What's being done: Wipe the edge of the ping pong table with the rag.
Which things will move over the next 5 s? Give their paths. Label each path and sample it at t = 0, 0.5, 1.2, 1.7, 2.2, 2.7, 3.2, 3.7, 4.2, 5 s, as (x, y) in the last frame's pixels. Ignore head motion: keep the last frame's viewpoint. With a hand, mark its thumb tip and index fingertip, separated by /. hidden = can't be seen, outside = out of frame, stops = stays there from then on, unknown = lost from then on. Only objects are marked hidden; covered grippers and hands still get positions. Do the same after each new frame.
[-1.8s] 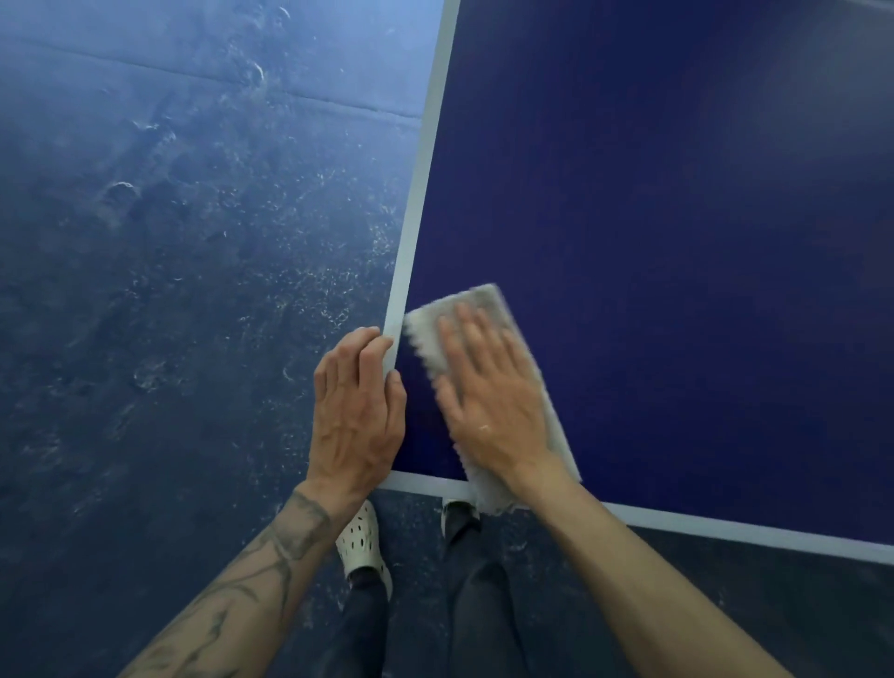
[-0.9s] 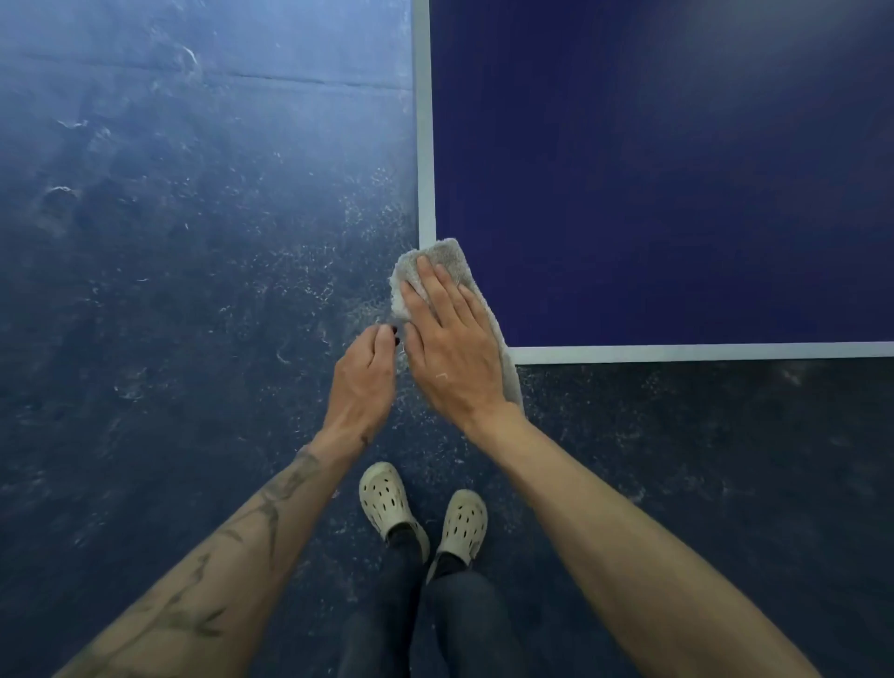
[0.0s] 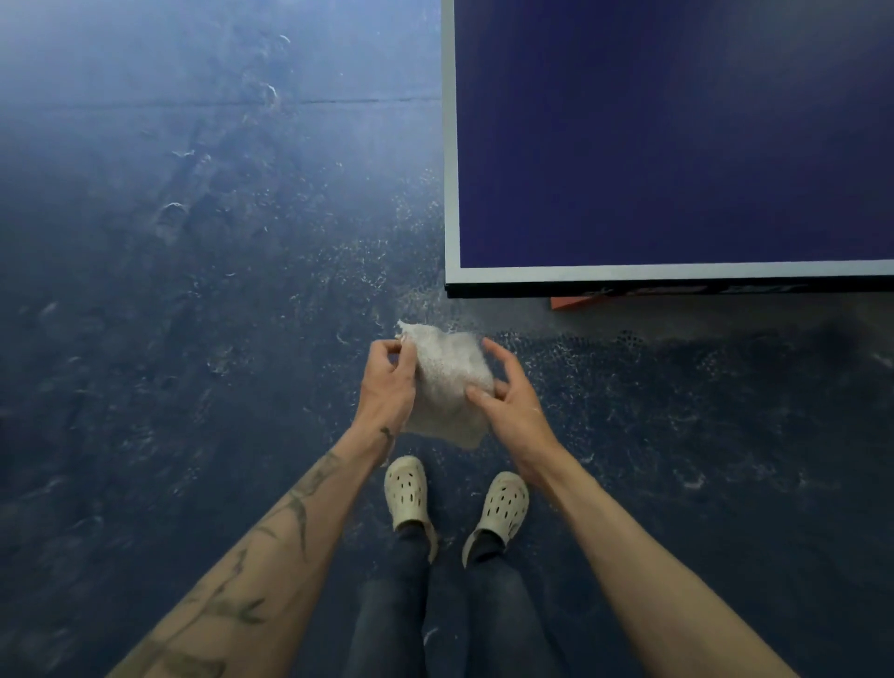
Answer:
light grey rag: (446, 383) (466, 392) (437, 356) (404, 365) (500, 417) (652, 383) (542, 382) (527, 387) (535, 366) (473, 312)
left hand: (411, 336)/(408, 344) (446, 373)/(441, 377) (400, 319)/(418, 352) (398, 321)/(417, 332) (513, 321)/(527, 345) (646, 350)/(622, 368) (576, 379)/(571, 391) (540, 369)/(554, 376) (548, 342)/(563, 350) (624, 254)/(644, 260)
right hand: (465, 387)/(478, 343) (478, 389)/(489, 389) (450, 337)/(444, 349) (397, 368)/(390, 349) (510, 400)/(510, 381) (644, 362)/(654, 361) (548, 387)/(558, 363) (537, 378)/(538, 379) (530, 349)/(547, 352) (464, 301)/(492, 300)

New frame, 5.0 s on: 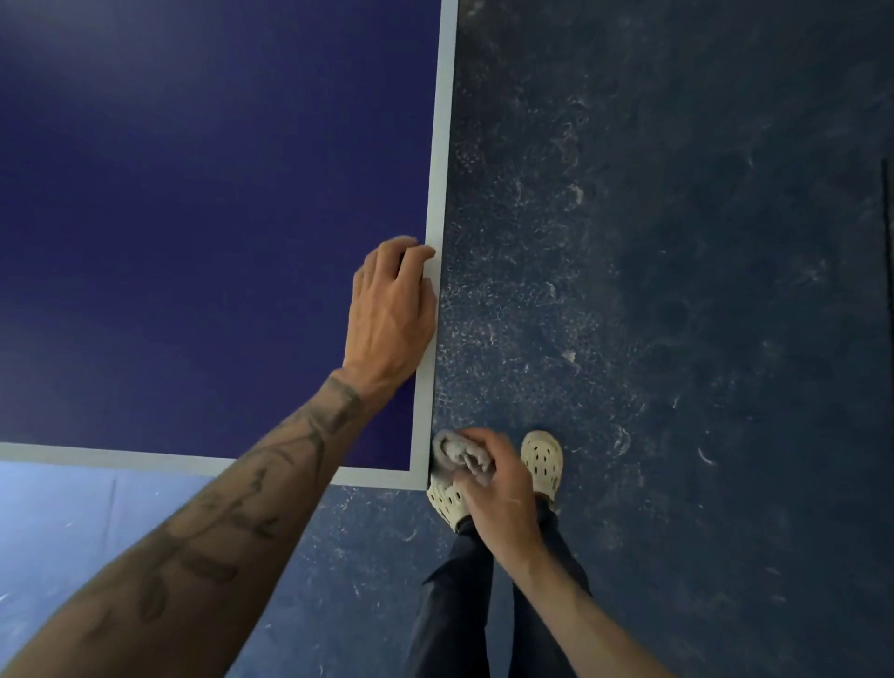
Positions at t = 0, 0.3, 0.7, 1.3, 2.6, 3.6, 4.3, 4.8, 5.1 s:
light grey rag: (460, 457) (460, 445) (468, 311) (468, 267) (479, 52) outside outside outside outside
left hand: (414, 283)/(422, 260) (418, 225)/(419, 204) (417, 209)/(414, 179) (411, 213)/(412, 170) outside outside outside outside outside
right hand: (443, 463)/(449, 435) (444, 452)/(450, 426) (452, 319)/(459, 288) (459, 282)/(464, 250) (469, 75)/(473, 30) outside outside outside outside

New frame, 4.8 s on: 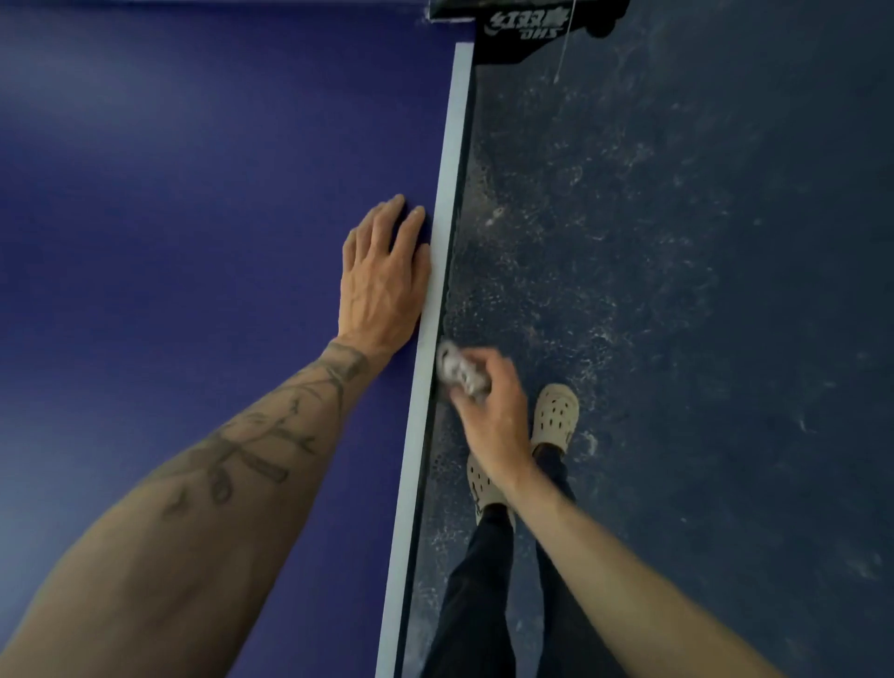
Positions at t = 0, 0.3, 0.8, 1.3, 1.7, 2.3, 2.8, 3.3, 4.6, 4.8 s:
light grey rag: (461, 370) (474, 261) (482, 202) (489, 128) (496, 79) (520, 93) outside outside outside outside
left hand: (418, 242)/(410, 208) (416, 229)/(406, 189) (414, 232)/(404, 185) (427, 145)/(419, 104) (442, 64)/(434, 32) (442, 66)/(436, 35) outside outside outside outside
right hand: (450, 385)/(454, 362) (463, 276)/(470, 252) (471, 215)/(477, 194) (478, 142)/(483, 118) (481, 93)/(491, 72) (513, 108)/(514, 75) outside outside outside outside

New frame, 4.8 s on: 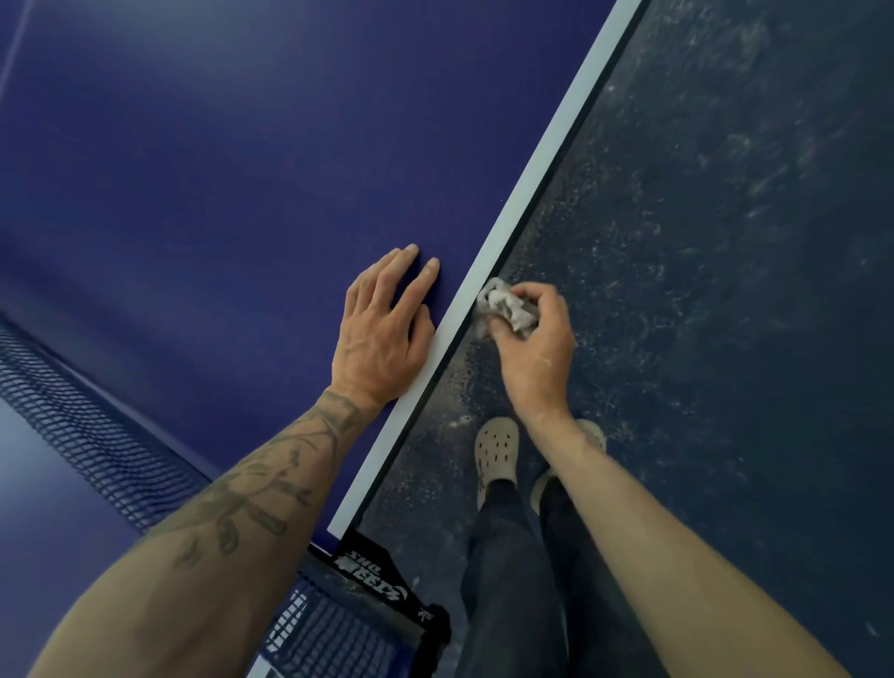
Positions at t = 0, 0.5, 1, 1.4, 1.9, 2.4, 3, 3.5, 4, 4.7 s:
light grey rag: (504, 308) (539, 247) (576, 178) (626, 98) outside outside outside outside outside outside
left hand: (415, 302)/(424, 256) (453, 274)/(452, 234) (520, 122)/(526, 78) (571, 21)/outside outside outside outside outside outside outside
right hand: (486, 317)/(508, 296) (521, 260)/(541, 235) (556, 193)/(578, 162) (602, 118)/(629, 85) (659, 22)/outside outside outside outside outside outside

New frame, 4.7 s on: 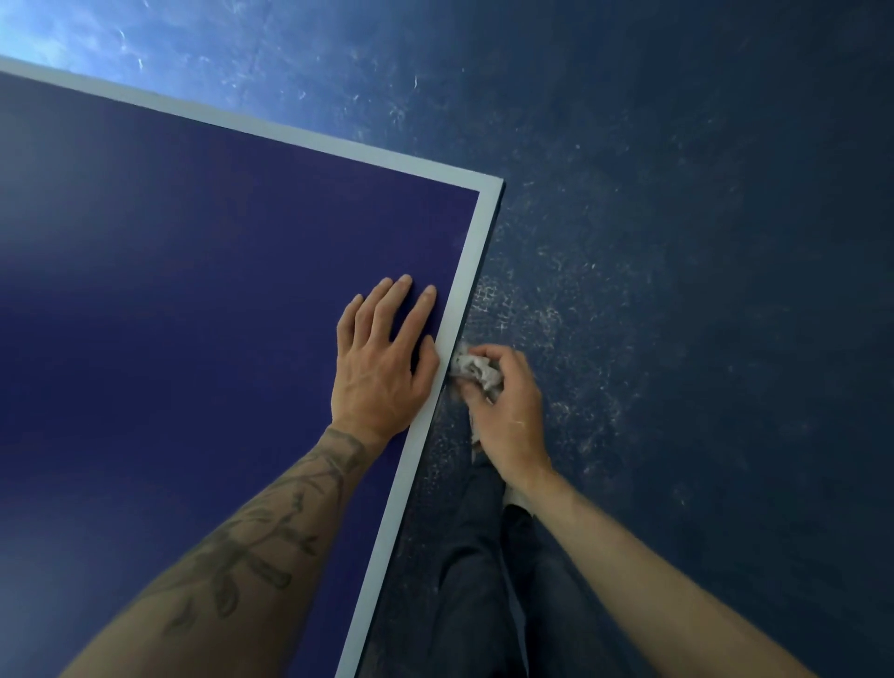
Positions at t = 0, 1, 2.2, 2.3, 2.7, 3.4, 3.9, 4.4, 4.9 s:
light grey rag: (475, 372) (525, 205) (450, 124) (426, 128) (364, 119) (198, 82) (146, 75) (92, 62) (28, 45)
left hand: (420, 331)/(418, 282) (447, 223)/(442, 179) (281, 134)/(244, 129) (283, 137)/(243, 131) (282, 137)/(240, 134) (143, 117)/(107, 116) (137, 112)/(104, 113) (76, 102)/(50, 108) outside
right hand: (458, 380)/(469, 357) (506, 211)/(518, 187) (446, 139)/(438, 130) (418, 143)/(414, 135) (361, 136)/(350, 123) (191, 92)/(188, 86) (146, 88)/(143, 80) (93, 74)/(86, 63) (26, 59)/(20, 49)

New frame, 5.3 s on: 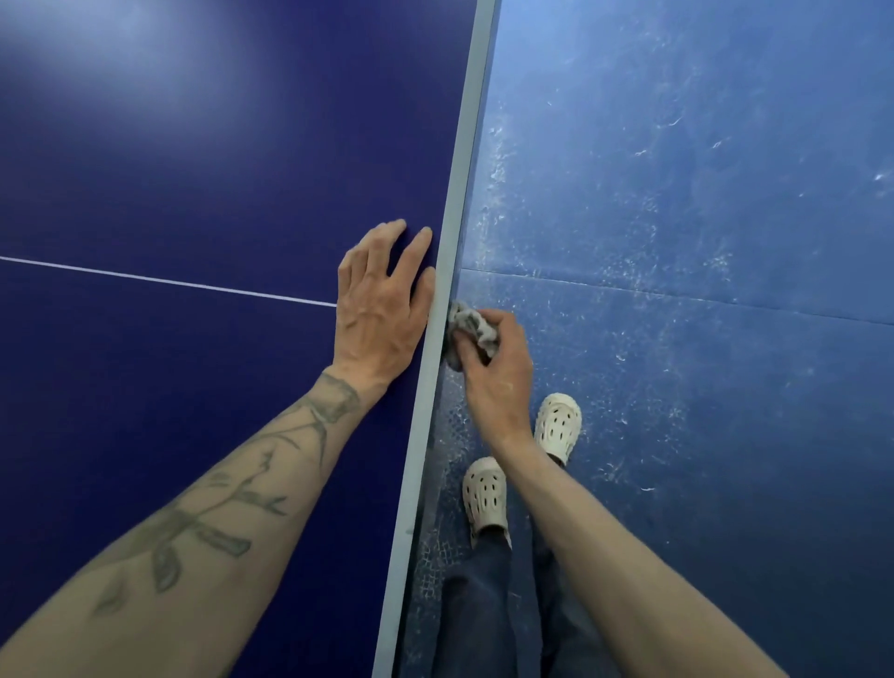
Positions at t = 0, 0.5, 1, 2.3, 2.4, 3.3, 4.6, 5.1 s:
light grey rag: (471, 333) (489, 226) (495, 180) outside outside outside outside outside
left hand: (421, 264)/(414, 228) (435, 216)/(424, 175) (434, 220)/(423, 177) outside outside outside outside outside
right hand: (456, 332)/(467, 326) (474, 227)/(485, 219) (477, 177)/(489, 173) outside outside outside outside outside

